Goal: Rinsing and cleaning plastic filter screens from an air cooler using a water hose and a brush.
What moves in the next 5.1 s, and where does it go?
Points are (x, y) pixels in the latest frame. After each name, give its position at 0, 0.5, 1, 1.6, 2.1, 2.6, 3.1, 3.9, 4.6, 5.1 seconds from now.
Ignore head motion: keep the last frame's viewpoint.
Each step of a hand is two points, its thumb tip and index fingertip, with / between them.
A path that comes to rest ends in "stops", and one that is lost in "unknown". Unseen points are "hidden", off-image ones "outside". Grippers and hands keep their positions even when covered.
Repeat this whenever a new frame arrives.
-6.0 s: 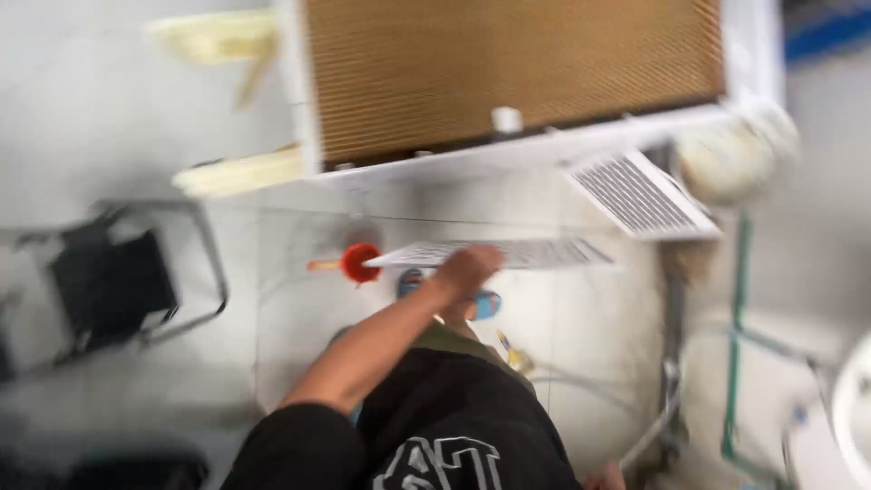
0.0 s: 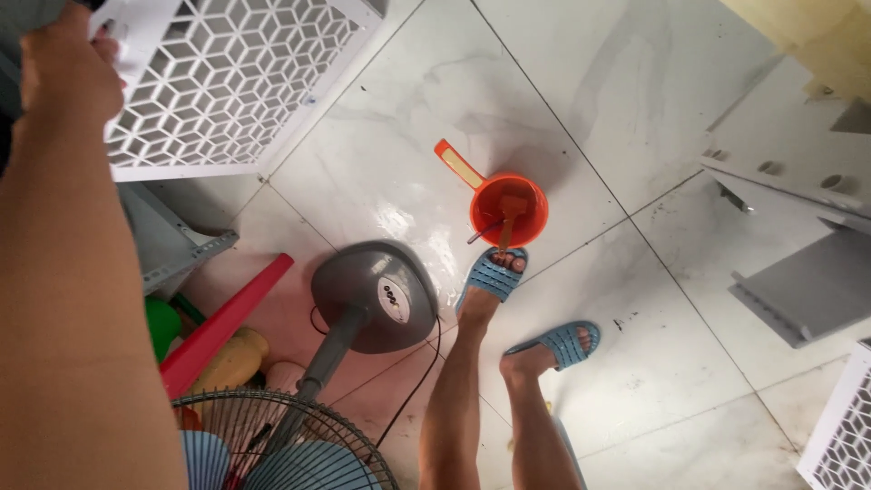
white plastic filter screen: (225, 75) (244, 70) (239, 43) (239, 43) (239, 43) (239, 43) (239, 43) (239, 43) hidden hidden
white plastic filter screen: (847, 438) (847, 438) (847, 438) (866, 426) outside outside outside outside stops
gray-blue water hose: hidden outside outside outside outside outside (568, 477) outside outside outside
left hand: (107, 43)/(102, 39) (162, 107)/(132, 69) (437, 313)/(436, 287) outside outside outside outside outside outside outside

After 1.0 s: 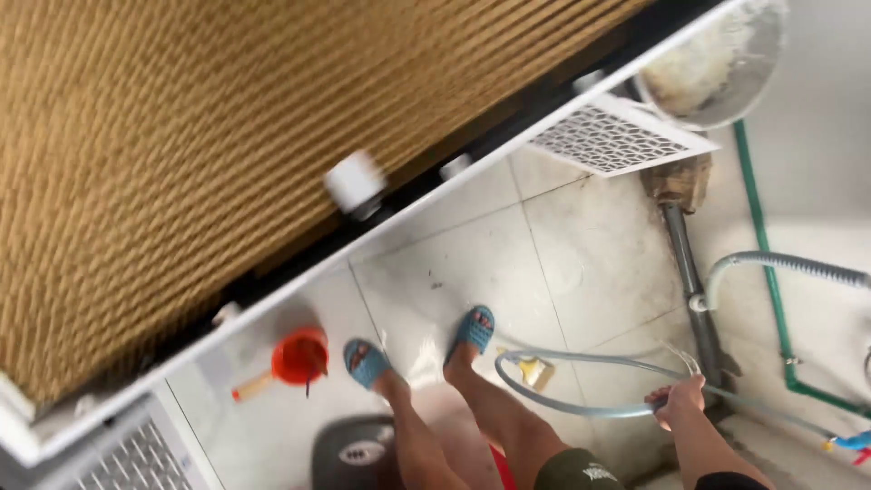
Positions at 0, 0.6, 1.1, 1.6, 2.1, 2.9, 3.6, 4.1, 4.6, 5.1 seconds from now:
white plastic filter screen: (612, 137) (575, 140) (573, 159) (648, 290) (628, 302) (655, 325) stops
gray-blue water hose: (558, 357) (687, 339) (607, 350) (592, 385) (560, 372) (590, 365) (601, 356) (600, 358) (606, 357) (610, 355)
left hand: (329, 462)/(319, 451) (594, 133)/(598, 105) (622, 174)/(618, 169) (669, 283)/(658, 276) (641, 275)/(636, 262) (544, 349)/(534, 356) (560, 353)/(548, 348) (556, 357)/(544, 357) (558, 343)/(547, 353) (550, 334)/(546, 345)
right hand: (701, 379)/(666, 387) (671, 379)/(651, 383) (594, 411)/(584, 399) (534, 410)/(529, 403) (521, 391)/(513, 388) (572, 359)/(566, 364) (583, 353)/(579, 350) (581, 357)/(577, 355) (587, 339)/(583, 345) (592, 318)/(589, 329)

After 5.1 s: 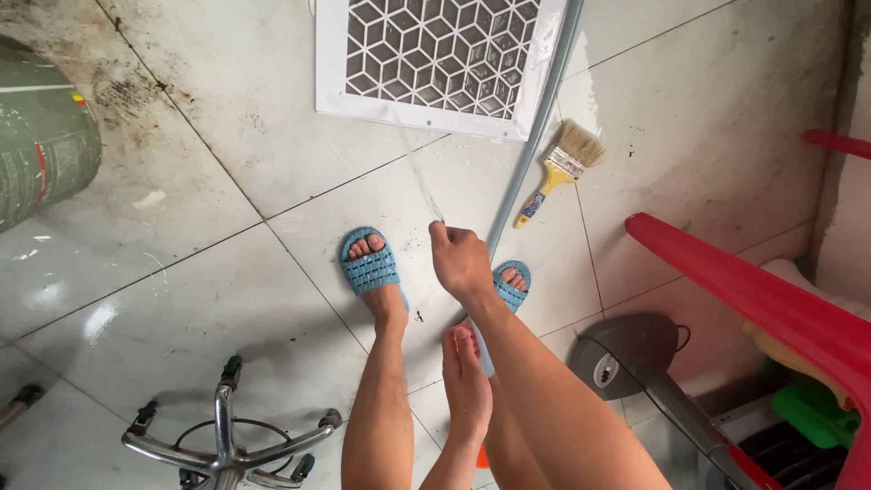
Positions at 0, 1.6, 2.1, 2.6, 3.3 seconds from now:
gray-blue water hose: (524, 161) outside outside outside outside
right hand: (439, 226)/(457, 253) outside/(664, 485) (741, 455)/(715, 471) outside outside

